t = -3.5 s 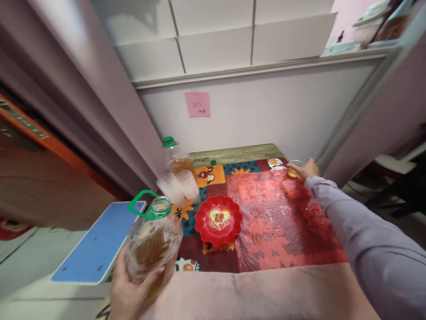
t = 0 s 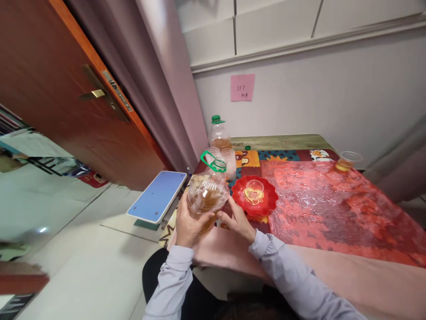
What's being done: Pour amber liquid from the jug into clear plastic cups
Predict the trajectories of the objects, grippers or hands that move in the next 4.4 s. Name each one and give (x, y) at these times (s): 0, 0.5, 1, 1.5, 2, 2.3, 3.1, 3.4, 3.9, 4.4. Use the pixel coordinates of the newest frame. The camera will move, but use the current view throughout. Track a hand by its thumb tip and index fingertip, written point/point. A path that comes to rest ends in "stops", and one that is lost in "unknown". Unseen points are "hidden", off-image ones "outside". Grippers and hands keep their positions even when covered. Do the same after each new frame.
open plastic jug of amber liquid with green handle: (207, 196) (210, 194) (215, 199) (217, 202) (220, 200) stops
left hand: (212, 211)/(188, 189) (214, 209)/(191, 188) (216, 211)/(198, 188) (217, 214)/(200, 189) (218, 212)/(204, 186) (219, 213)/(205, 187) (219, 212)/(207, 185) stops

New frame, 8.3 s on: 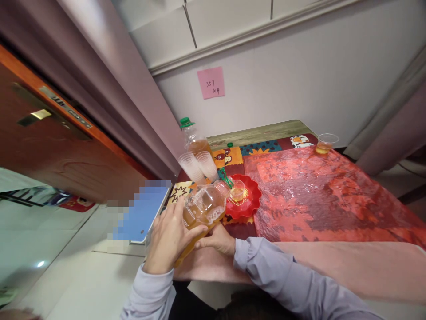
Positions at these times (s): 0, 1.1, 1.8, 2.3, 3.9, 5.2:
open plastic jug of amber liquid with green handle: (203, 211) (203, 210) (201, 210) (190, 214) (188, 220) hidden
left hand: (200, 223)/(189, 198) (201, 224)/(188, 199) (201, 224)/(184, 197) (193, 227)/(170, 207) (193, 232)/(168, 212) unknown
right hand: (192, 251)/(190, 219) (192, 252)/(190, 218) (192, 249)/(193, 215) (191, 251)/(196, 220) (232, 198)/(234, 184) unknown

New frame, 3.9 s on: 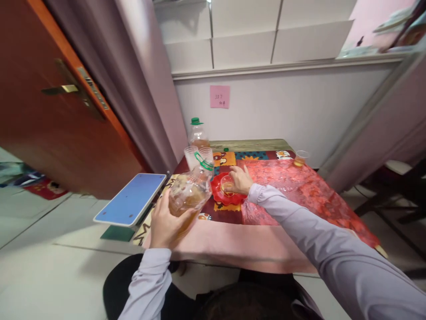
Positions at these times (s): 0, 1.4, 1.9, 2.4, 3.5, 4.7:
clear plastic cup: (228, 184) hidden (289, 158) stops
clear plastic cup: hidden hidden hidden hidden (206, 157) (228, 180)

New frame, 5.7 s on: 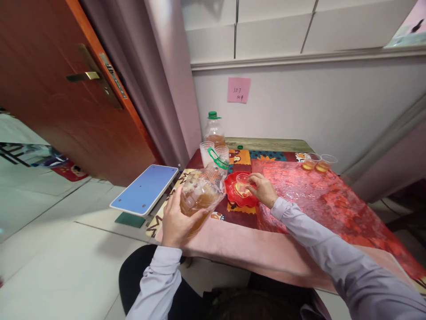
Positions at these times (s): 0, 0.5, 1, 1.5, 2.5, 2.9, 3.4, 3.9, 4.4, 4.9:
open plastic jug of amber liquid with green handle: (202, 192) (203, 192) (201, 195) (206, 193) (211, 197) (212, 197) stops
left hand: (205, 207)/(183, 185) (206, 207)/(184, 185) (206, 207)/(184, 185) (209, 207)/(188, 183) (211, 208)/(195, 182) (213, 206)/(198, 181) (214, 204)/(199, 180) (214, 204)/(201, 179) stops
right hand: (247, 186)/(247, 184) (248, 186)/(247, 185) (221, 202)/(220, 191) (215, 210)/(205, 198) (216, 210)/(206, 195) (219, 208)/(206, 196) (220, 205)/(207, 197) (221, 205)/(206, 199) stops

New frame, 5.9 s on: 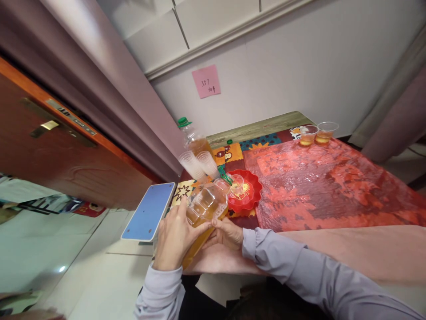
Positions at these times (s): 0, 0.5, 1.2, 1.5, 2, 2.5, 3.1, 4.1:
open plastic jug of amber liquid with green handle: (204, 211) (205, 211) (205, 211) (205, 211) (204, 211) (205, 211) (205, 212) (200, 218)
left hand: (209, 220)/(189, 197) (209, 220)/(190, 197) (209, 220)/(189, 198) (209, 220)/(190, 198) (208, 219)/(190, 198) (209, 219)/(190, 199) (209, 219)/(189, 197) (203, 232)/(178, 209)
right hand: (212, 222)/(200, 220) (212, 223)/(201, 216) (211, 223)/(200, 218) (212, 223)/(201, 215) (211, 223)/(201, 217) (212, 222)/(201, 215) (212, 223)/(200, 219) (204, 249)/(196, 223)

